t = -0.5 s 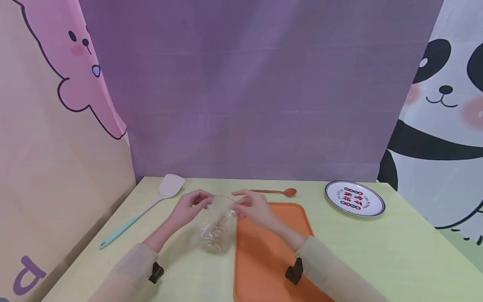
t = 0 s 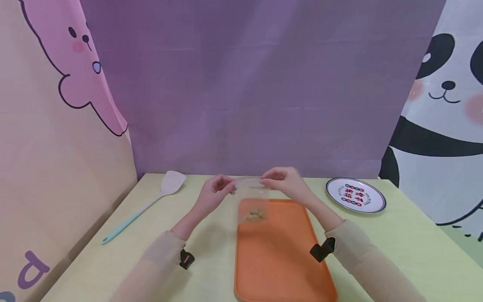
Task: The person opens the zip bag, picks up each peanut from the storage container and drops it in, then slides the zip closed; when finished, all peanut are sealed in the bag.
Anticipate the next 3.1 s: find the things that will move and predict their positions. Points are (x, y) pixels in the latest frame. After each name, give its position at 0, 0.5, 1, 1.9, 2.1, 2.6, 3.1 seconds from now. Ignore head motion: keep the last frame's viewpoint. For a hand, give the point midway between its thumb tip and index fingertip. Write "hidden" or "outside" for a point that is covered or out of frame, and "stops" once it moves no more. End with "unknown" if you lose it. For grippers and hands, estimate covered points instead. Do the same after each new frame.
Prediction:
clear zip bag with peanuts: (251, 201) (267, 209) (267, 211) (265, 211) (265, 210) (268, 210) (249, 209)
left hand: (244, 184) (264, 191) (268, 194) (261, 192) (261, 192) (262, 192) (244, 191)
right hand: (269, 181) (285, 188) (273, 193) (282, 194) (287, 194) (291, 194) (275, 192)

